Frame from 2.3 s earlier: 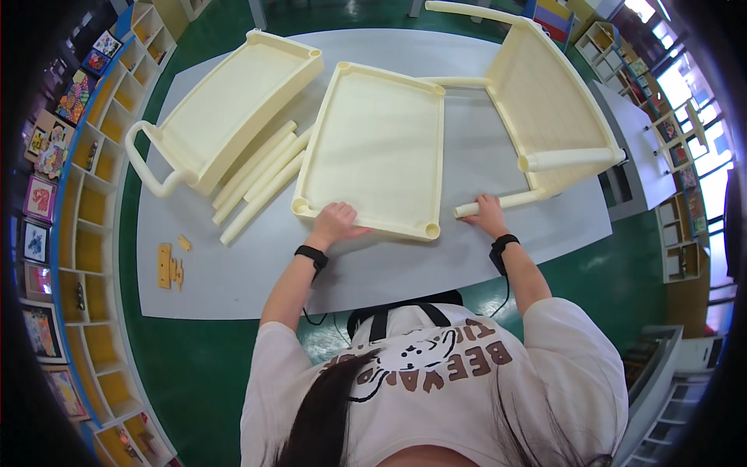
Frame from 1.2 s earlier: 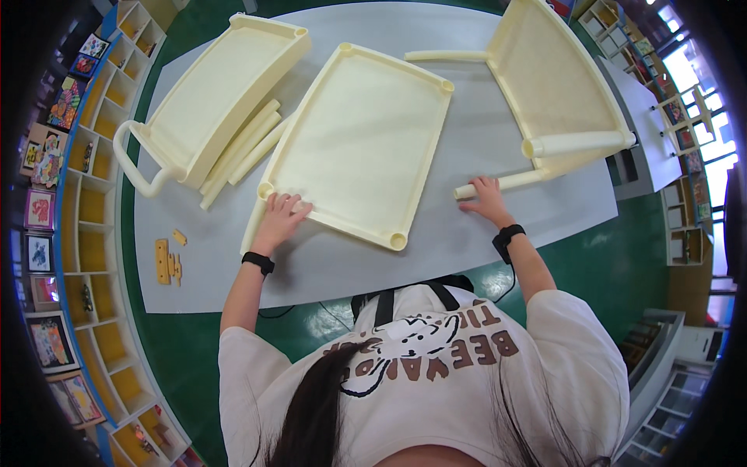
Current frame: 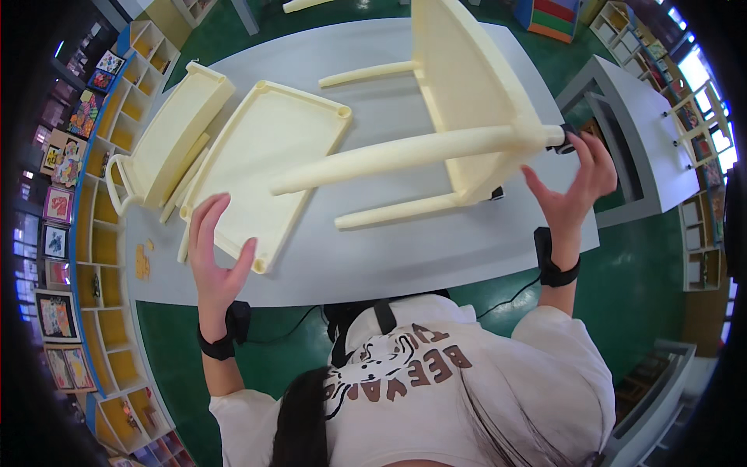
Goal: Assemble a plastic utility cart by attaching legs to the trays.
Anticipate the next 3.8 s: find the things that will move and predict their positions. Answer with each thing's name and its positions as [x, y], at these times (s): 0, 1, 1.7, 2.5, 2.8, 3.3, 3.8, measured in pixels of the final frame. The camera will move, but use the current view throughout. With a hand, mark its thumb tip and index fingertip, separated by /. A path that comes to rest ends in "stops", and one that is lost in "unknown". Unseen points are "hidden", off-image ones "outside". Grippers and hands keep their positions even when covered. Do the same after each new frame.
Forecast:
cream tray with caster wheels: [470, 99] [487, 99] [481, 95] [474, 98] [474, 105] stops
cream plastic leg: [391, 155] [407, 145] [402, 148] [383, 154] [309, 155] [296, 162] [303, 159]
left hand: [245, 235]/[229, 198] [314, 167]/[321, 155] [311, 198]/[310, 179] [286, 188]/[283, 181] [265, 207]/[256, 192] [277, 202]/[264, 199] [283, 202]/[272, 189]
right hand: [531, 160]/[576, 138] [492, 159]/[497, 109] [490, 156]/[498, 109] [496, 152]/[502, 104] stops

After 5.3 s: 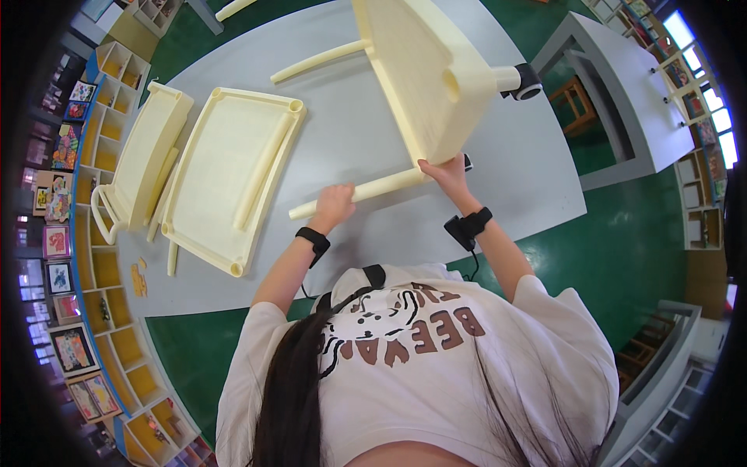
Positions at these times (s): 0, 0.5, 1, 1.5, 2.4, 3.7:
left hand: [349, 202]/[346, 194] [359, 216]/[351, 214] [324, 213]/[324, 205] [329, 225]/[324, 224] [311, 220]/[311, 218] [313, 216]/[314, 213]
right hand: [421, 160]/[427, 151] [424, 170]/[429, 165] [427, 166]/[431, 160] [432, 164]/[435, 156] stops

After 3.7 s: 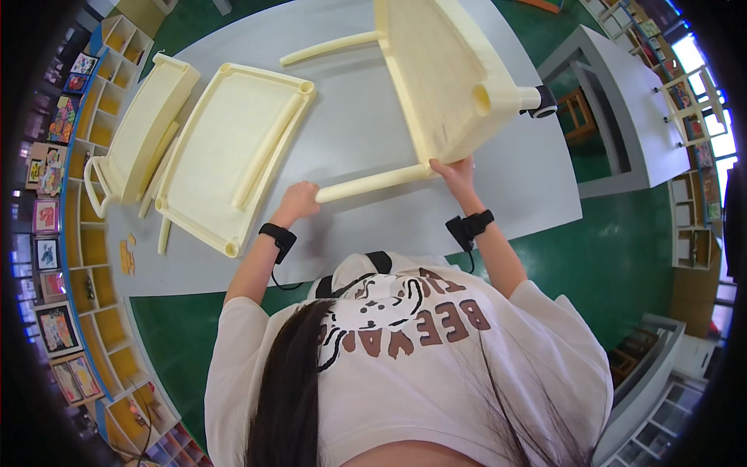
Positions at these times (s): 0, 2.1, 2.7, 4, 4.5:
cream tray with caster wheels: [438, 72] [430, 71] [438, 72] [500, 86] [514, 111]
cream plastic leg: [356, 187] [263, 147] [269, 149] stops
left hand: [312, 201]/[313, 197] [236, 178]/[226, 177] [234, 187]/[226, 181] [245, 116]/[243, 110] [340, 45]/[337, 15]
right hand: [431, 161]/[437, 146] [432, 161]/[437, 156] [441, 172]/[447, 162] [535, 172]/[544, 162] [545, 215]/[555, 202]

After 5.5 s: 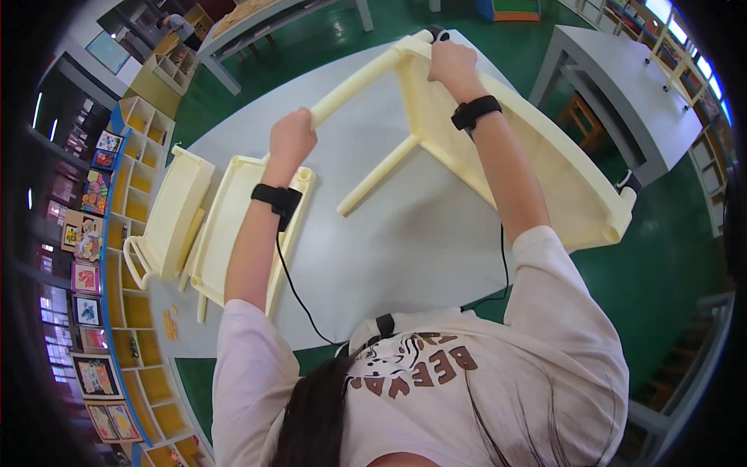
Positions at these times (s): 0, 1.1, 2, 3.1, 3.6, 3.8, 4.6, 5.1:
cream tray with caster wheels: [508, 152] [502, 167] [502, 161] [500, 162] [504, 161] [504, 161] [502, 163] [499, 152]
cream plastic leg: [344, 91] [334, 108] [331, 109] [336, 100] [337, 101] [334, 104] [326, 121] [261, 186]
left hand: [306, 126]/[304, 125] [317, 149]/[306, 148] [285, 166]/[285, 158] [281, 148]/[281, 133] [287, 149]/[283, 148] [286, 150]/[282, 149] [294, 188]/[288, 184] [274, 243]/[268, 246]
right hand: [438, 69]/[442, 51] [434, 69]/[434, 65] [436, 67]/[438, 64] [435, 69]/[436, 65] [436, 68]/[437, 65] [436, 69]/[437, 66] [435, 71]/[436, 67] [446, 59]/[448, 55]

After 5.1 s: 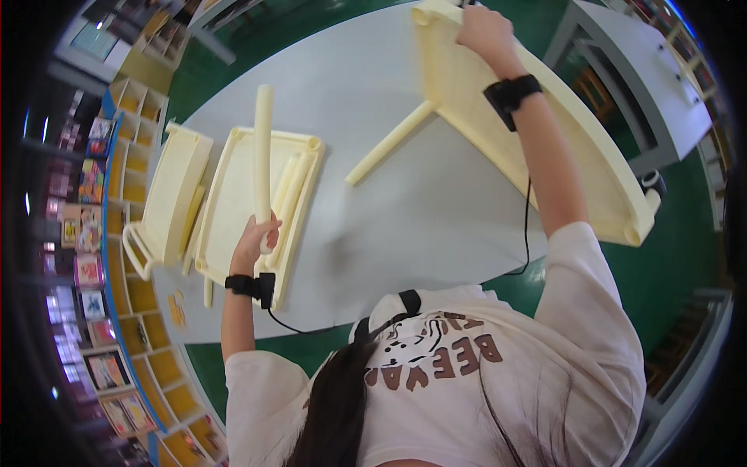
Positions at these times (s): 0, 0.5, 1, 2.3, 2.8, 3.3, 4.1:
cream tray with caster wheels: [519, 126] [518, 125] [520, 124] [517, 118] [514, 121] [495, 111] [427, 58]
cream plastic leg: [263, 163] [260, 195] [265, 207] [261, 217] [261, 217] [261, 217] hidden
cream plastic leg: [389, 142] [389, 142] [389, 142] [392, 144] [393, 148] [356, 169] [249, 147]
left hand: [280, 223]/[273, 227] [254, 227]/[245, 236] [257, 238]/[248, 243] [369, 184]/[361, 161] [373, 178]/[366, 168] [357, 195]/[355, 193] [273, 190]/[268, 188]
right hand: [464, 25]/[466, 22] [460, 42]/[473, 26] [459, 42]/[472, 27] [544, 101]/[572, 83] [569, 139]/[596, 142] [584, 123]/[608, 118] [539, 95]/[541, 86]

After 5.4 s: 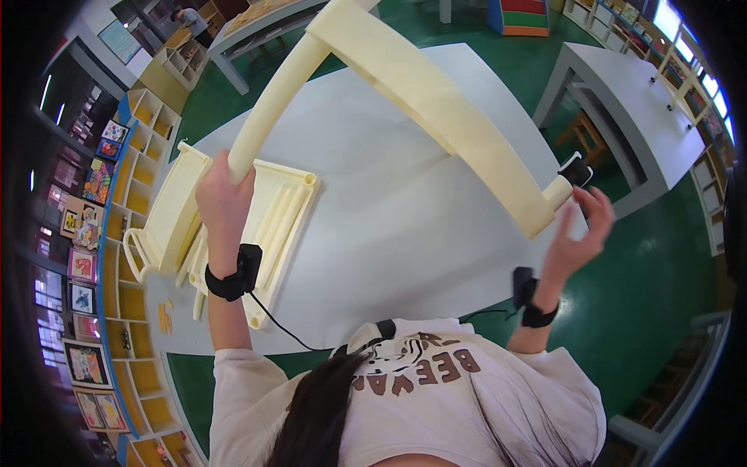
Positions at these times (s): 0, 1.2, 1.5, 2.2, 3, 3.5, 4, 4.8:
cream tray with caster wheels: [441, 111] [443, 131] [437, 119] [437, 125] [430, 126] [432, 131] [429, 130] [430, 125]
cream plastic leg: [268, 107] [351, 178] [352, 176] [362, 178] [365, 175] [364, 170] [358, 176] [352, 179]
left hand: [247, 165]/[234, 161] [306, 189]/[304, 184] [316, 189]/[317, 184] [327, 202]/[330, 198] [300, 189]/[298, 185] [298, 192]/[293, 189] [294, 213]/[295, 207] [302, 229]/[292, 222]
right hand: [564, 199]/[591, 190] [436, 230]/[448, 224] [441, 216]/[451, 212] [455, 211]/[483, 198] [464, 164]/[452, 113] [464, 160]/[447, 115] [458, 160]/[445, 110] [450, 161]/[440, 109]

